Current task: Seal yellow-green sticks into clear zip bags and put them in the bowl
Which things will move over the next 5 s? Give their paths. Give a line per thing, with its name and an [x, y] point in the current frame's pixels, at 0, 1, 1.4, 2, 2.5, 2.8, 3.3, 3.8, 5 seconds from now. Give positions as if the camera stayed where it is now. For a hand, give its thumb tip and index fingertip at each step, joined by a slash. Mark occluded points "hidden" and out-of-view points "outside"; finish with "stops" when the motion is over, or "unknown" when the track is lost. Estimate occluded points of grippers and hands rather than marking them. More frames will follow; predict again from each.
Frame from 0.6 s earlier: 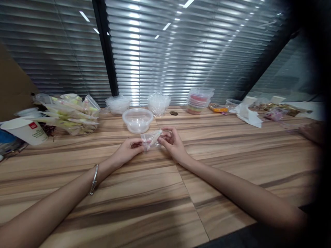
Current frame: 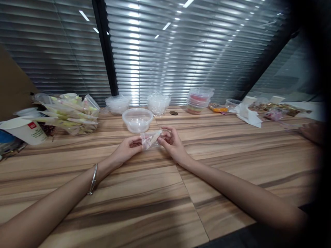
left hand: [147, 147]/[150, 138] [146, 147]/[150, 142] [147, 147]/[150, 142] [146, 150]/[149, 144] [146, 149]/[150, 137] [147, 149]/[150, 136] [147, 150]/[150, 136] [147, 149]/[149, 139] [146, 150]/[148, 140]
right hand: [160, 139]/[162, 129] [155, 149]/[149, 135] [154, 151]/[148, 136] [155, 155]/[148, 139] [155, 150]/[150, 135] [155, 148]/[150, 134] [155, 148]/[151, 132] [155, 151]/[149, 134] [155, 154]/[148, 136]

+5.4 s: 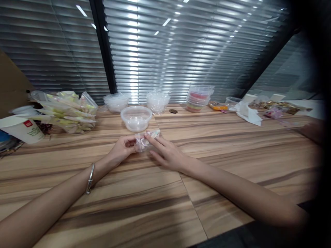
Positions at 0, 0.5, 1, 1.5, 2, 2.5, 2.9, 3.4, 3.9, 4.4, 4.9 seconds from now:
right hand: [153, 153]/[146, 134] [153, 154]/[146, 136] [153, 154]/[147, 135] [153, 153]/[147, 135] [162, 134]/[159, 130] [161, 136]/[160, 134] [162, 137]/[160, 135] [163, 137]/[161, 136] [163, 134]/[161, 136] [163, 134]/[163, 136] [164, 133]/[165, 138]

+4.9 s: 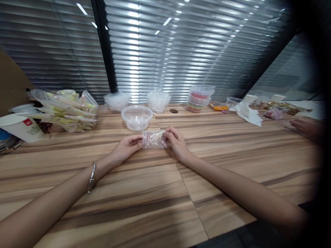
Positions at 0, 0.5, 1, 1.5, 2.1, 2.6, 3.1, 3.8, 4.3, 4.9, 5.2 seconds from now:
left hand: [148, 144]/[151, 139] [148, 146]/[151, 142] [146, 142]/[148, 140] [144, 139]/[145, 143] [145, 140]/[145, 144] [147, 144]/[149, 143] [147, 143]/[149, 141] [146, 142]/[148, 143] stops

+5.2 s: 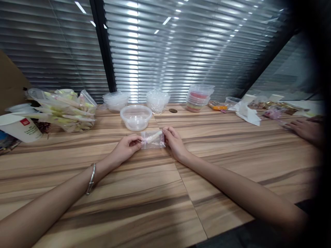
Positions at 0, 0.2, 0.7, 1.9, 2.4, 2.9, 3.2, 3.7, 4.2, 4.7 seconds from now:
pale yellow-green stick: [153, 136] [154, 136] [154, 138] [153, 140] [151, 137] [150, 137] [147, 137] [138, 134] [130, 140] [136, 139]
left hand: [146, 143]/[147, 144] [147, 144]/[148, 142] [147, 144]/[149, 143] [148, 146]/[150, 145] [144, 139]/[145, 136] [145, 140]/[145, 136] [141, 135]/[143, 135] [132, 128]/[135, 130] [133, 129]/[134, 133] [143, 139]/[143, 136]

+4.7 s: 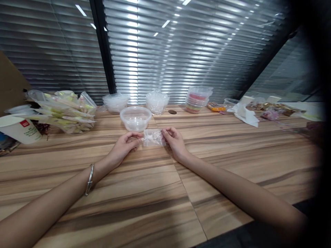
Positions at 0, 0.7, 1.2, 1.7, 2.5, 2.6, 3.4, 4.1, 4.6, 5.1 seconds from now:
pale yellow-green stick: [136, 141] [141, 141] [137, 140] [142, 140] [148, 137] [148, 137] [150, 139] [150, 140] [153, 138] [153, 138]
left hand: [142, 140]/[143, 137] [144, 141]/[144, 137] [140, 138]/[141, 138] [141, 140]/[139, 136] [142, 140]/[141, 136] [142, 141]/[142, 136] [144, 144]/[141, 137] [144, 146]/[140, 137] stops

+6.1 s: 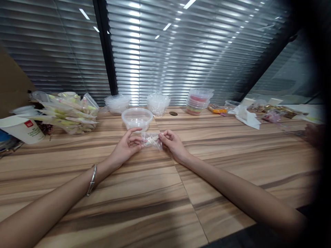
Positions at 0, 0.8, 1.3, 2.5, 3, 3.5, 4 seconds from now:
pale yellow-green stick: [152, 139] [152, 140] [152, 141] [147, 137] [133, 141] stops
left hand: [145, 146]/[142, 130] [143, 143]/[140, 134] [145, 145]/[142, 136] [138, 135]/[139, 132] [132, 131]/[133, 133] [144, 142]/[142, 141] [142, 142]/[139, 141]

